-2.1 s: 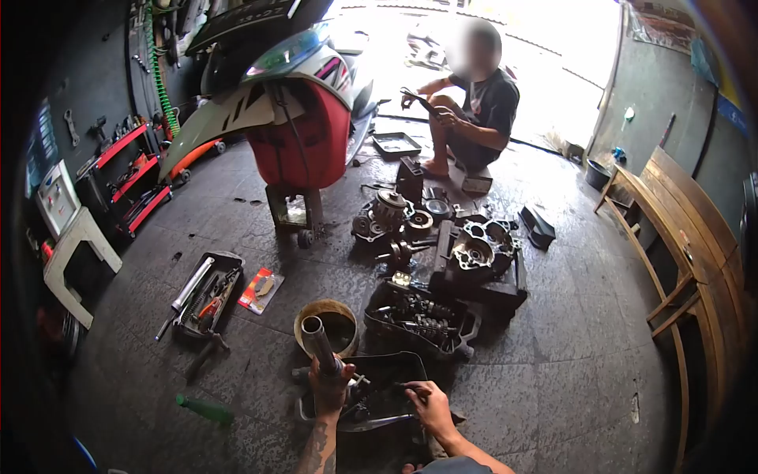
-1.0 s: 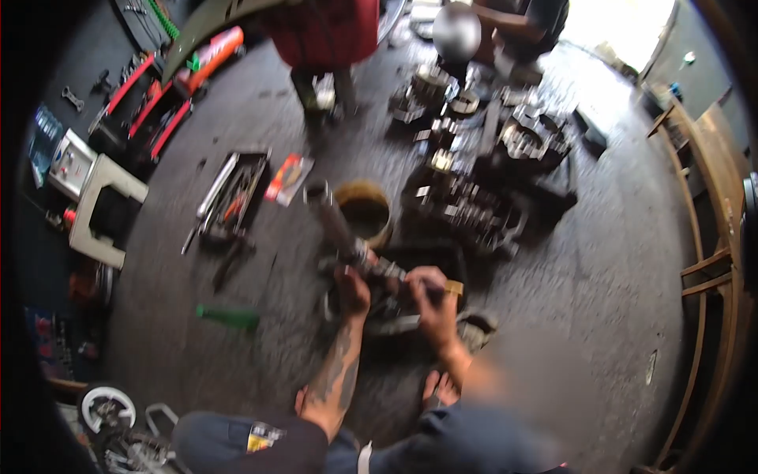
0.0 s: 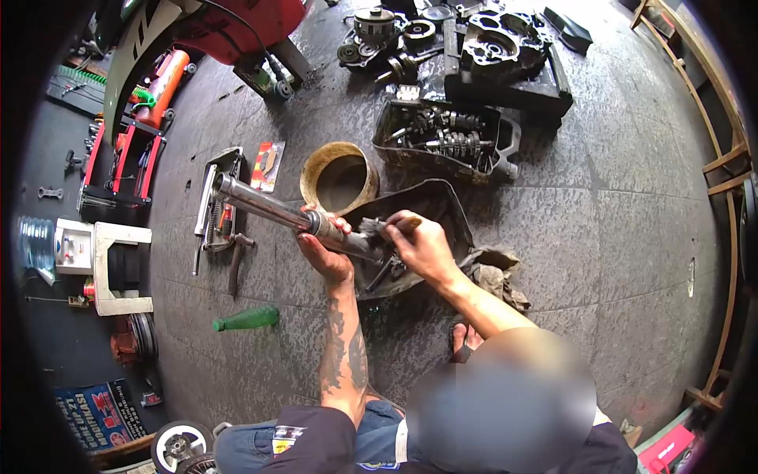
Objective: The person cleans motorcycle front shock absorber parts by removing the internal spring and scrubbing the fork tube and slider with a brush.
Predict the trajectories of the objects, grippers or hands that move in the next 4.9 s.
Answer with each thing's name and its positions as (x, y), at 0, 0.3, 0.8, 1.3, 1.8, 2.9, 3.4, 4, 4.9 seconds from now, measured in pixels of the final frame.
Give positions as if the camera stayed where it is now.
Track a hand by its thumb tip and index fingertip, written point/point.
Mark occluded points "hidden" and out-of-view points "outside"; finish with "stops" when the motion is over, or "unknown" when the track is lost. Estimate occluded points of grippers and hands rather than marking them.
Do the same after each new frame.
silver motorcycle fork leg with chrome tube: (313, 223) (306, 241) (295, 254) (290, 258) (289, 255) (289, 243) (294, 241) (297, 250) (301, 269)
paintbrush with maroon, yellow-tipped handle: (392, 225) (402, 216) (389, 224) (393, 215) (398, 232) (394, 226) (393, 227) (388, 219) (387, 208)
left hand: (297, 237)/(310, 203) (296, 257)/(300, 223) (285, 268)/(288, 238) (277, 270)/(285, 239) (277, 266)/(285, 236) (281, 255)/(289, 226) (289, 254)/(294, 224) (286, 263)/(301, 230) (273, 272)/(323, 259)
right hand: (394, 223)/(396, 220) (402, 212)/(405, 208) (383, 226)/(386, 223) (389, 214)/(394, 214) (393, 234)/(396, 230) (388, 225)/(384, 224) (390, 229)/(392, 225) (386, 221)/(390, 215) (381, 218)/(388, 212)

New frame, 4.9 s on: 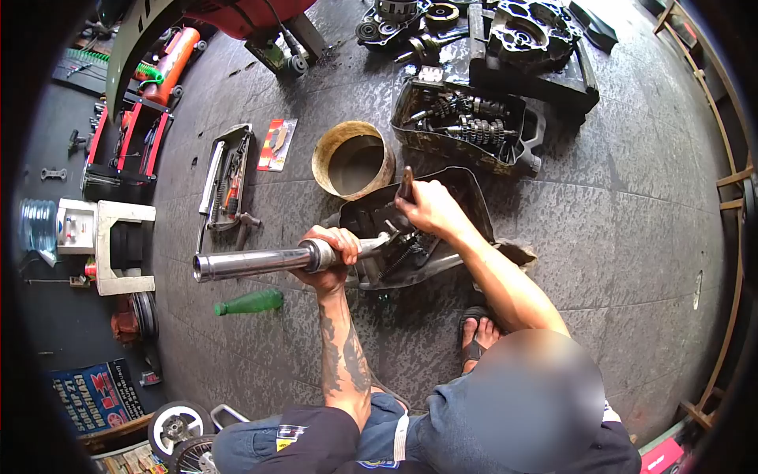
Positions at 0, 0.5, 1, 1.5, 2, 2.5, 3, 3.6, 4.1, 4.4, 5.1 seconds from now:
silver motorcycle fork leg with chrome tube: (311, 256) (311, 236) (325, 248) (325, 248) (319, 248) (315, 252) (317, 253) (310, 254) (299, 250) (302, 229) (304, 238)
paintbrush with maroon, yellow-tipped handle: (405, 193) (429, 194) (408, 194) (412, 195) (410, 201) (387, 199) (403, 189) (406, 201) (414, 193) (412, 198) (400, 204)
left hand: (280, 259)/(336, 246) (268, 231)/(340, 236) (278, 244)/(350, 257) (282, 250)/(350, 266) (282, 244)/(344, 261) (278, 248)/(338, 264) (279, 241)/(338, 260) (271, 244)/(332, 262) (257, 242)/(320, 253) (269, 234)/(319, 222) (271, 262)/(307, 219)
right hand: (398, 203)/(405, 198) (423, 194)/(426, 187) (401, 201)/(407, 195) (409, 202)/(412, 194) (404, 208)/(406, 199) (378, 204)/(381, 199) (397, 197)/(402, 190) (408, 210)/(403, 194) (411, 201)/(413, 193) (408, 201)/(409, 197) (400, 209)/(401, 200)

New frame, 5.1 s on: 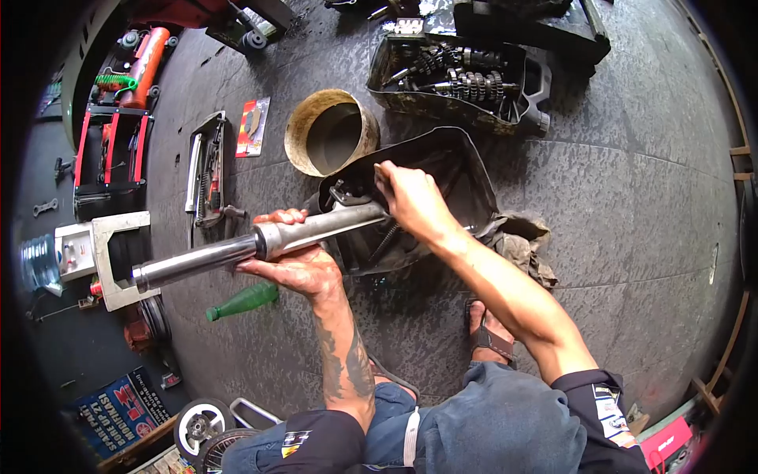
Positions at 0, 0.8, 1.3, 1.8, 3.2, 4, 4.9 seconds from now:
silver motorcycle fork leg with chrome tube: (268, 242) (279, 239) (276, 238) (274, 242) (313, 211) (302, 189) (278, 220)
paintbrush with maroon, yellow-tipped handle: (384, 180) (360, 202) (354, 215) (391, 180) (423, 204) (397, 185) (381, 220)
left hand: (235, 275)/(269, 218) (251, 269)/(273, 211) (250, 275)/(269, 212) (272, 266)/(276, 184) (263, 235)/(301, 181) (284, 203)/(311, 157) (246, 240)/(299, 171)
right hand: (384, 186)/(385, 175) (356, 209)/(358, 205) (346, 221)/(351, 214) (392, 184)/(395, 175) (411, 203)/(406, 198) (396, 185)/(396, 176) (374, 199)/(362, 188)

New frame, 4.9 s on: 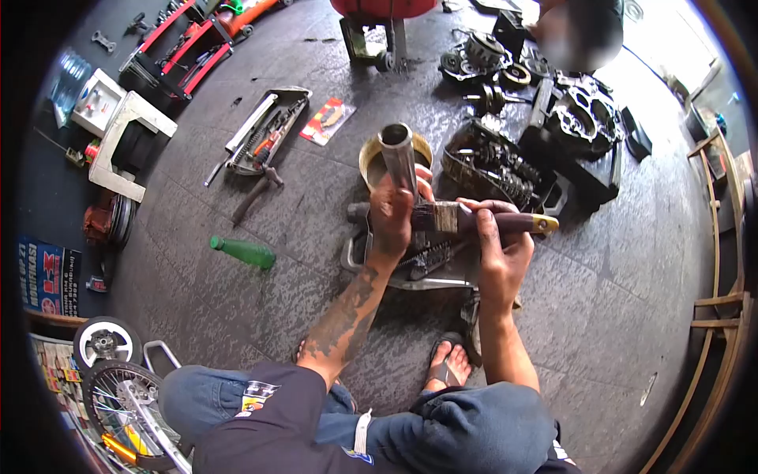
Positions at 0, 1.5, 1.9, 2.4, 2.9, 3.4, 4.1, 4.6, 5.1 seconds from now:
silver motorcycle fork leg with chrome tube: (406, 192) (420, 189) (404, 203) (414, 214) (411, 206) (407, 214) (408, 217) (387, 220) (387, 223)
paintbrush with maroon, yellow-tipped handle: (480, 220) (502, 192) (496, 200) (442, 226) (496, 196) (493, 211) (475, 220) (470, 203) (454, 218)
left hand: (395, 189)/(425, 174) (409, 194)/(431, 187) (381, 194)/(404, 188) (395, 212)/(418, 195) (384, 200)/(406, 187) (409, 229)/(406, 197) (390, 231)/(396, 186) (357, 208)/(401, 209) (360, 208)/(377, 201)
right hand: (484, 208)/(478, 201) (500, 184)/(496, 179) (502, 189)/(494, 187) (446, 222)/(448, 218) (501, 188)/(493, 184) (497, 197)/(489, 196) (472, 212)/(468, 212) (470, 199)/(468, 197) (450, 217)/(453, 215)

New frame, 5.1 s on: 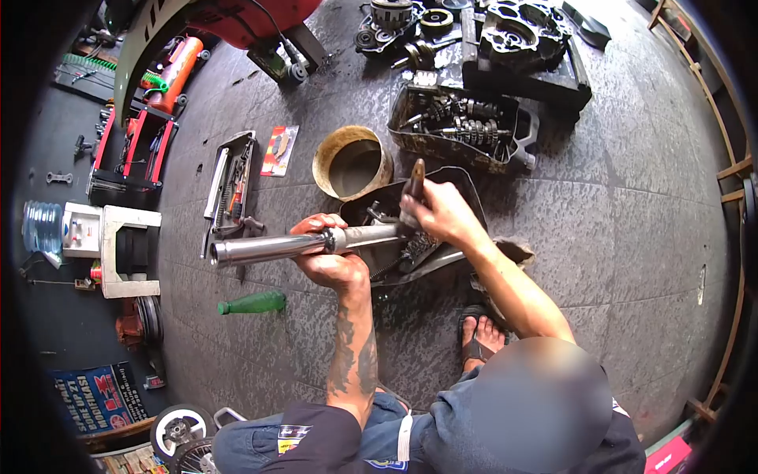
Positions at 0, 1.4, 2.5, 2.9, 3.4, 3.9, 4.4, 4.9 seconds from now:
silver motorcycle fork leg with chrome tube: (333, 241) (347, 228) (331, 223) (322, 229) (315, 248) (311, 251) (304, 243) (323, 247)
paintbrush with maroon, yellow-tipped handle: (412, 199) (403, 198) (413, 211) (425, 200) (402, 189) (427, 182) (418, 196) (426, 207)
left hand: (299, 240)/(315, 223) (287, 203)/(345, 230) (283, 206)/(338, 219) (272, 216)/(324, 227) (267, 220)/(310, 260) (265, 224)/(305, 264) (255, 231)/(299, 240) (269, 239)/(321, 242)
right hand: (407, 200)/(411, 195) (394, 204)/(399, 197) (411, 207)/(413, 203) (428, 189)/(428, 189) (399, 198)/(401, 188) (419, 188)/(423, 184) (417, 192)/(418, 192) (421, 201)/(422, 199)

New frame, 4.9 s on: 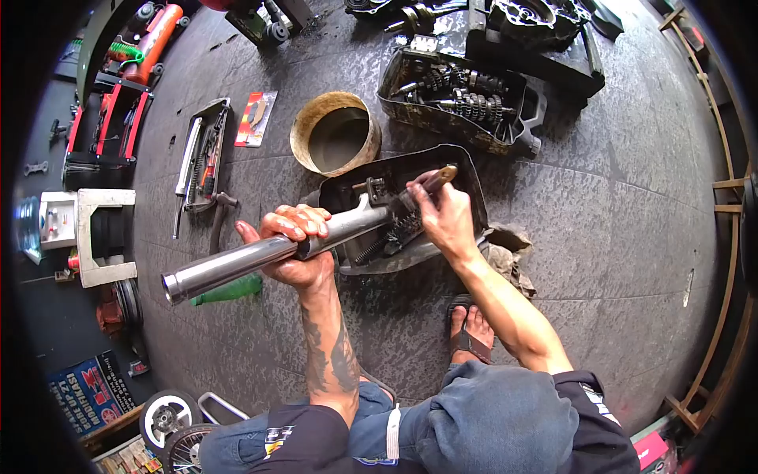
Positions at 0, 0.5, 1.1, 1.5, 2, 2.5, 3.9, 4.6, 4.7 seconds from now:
silver motorcycle fork leg with chrome tube: (301, 241) (288, 247) (280, 247) (281, 244) (285, 240) (280, 232) (274, 240) (290, 241) (302, 235)
paintbrush with maroon, yellow-tipped handle: (422, 190) (402, 170) (401, 191) (392, 194) (419, 182) (404, 167) (395, 175) (455, 179) (465, 179)
left hand: (236, 232)/(298, 236) (227, 239)/(280, 244) (225, 243)/(272, 245) (226, 239)/(274, 240) (228, 220)/(280, 243) (230, 216)/(279, 253) (239, 249)/(277, 269) (254, 218)/(304, 256) (260, 206)/(314, 248)
right hand: (416, 183)/(417, 180) (400, 168)/(405, 163) (394, 193)/(400, 189) (384, 204)/(384, 198) (410, 186)/(413, 181) (393, 172)/(393, 168) (387, 176)/(391, 172) (475, 184)/(482, 165) (489, 192)/(498, 171)

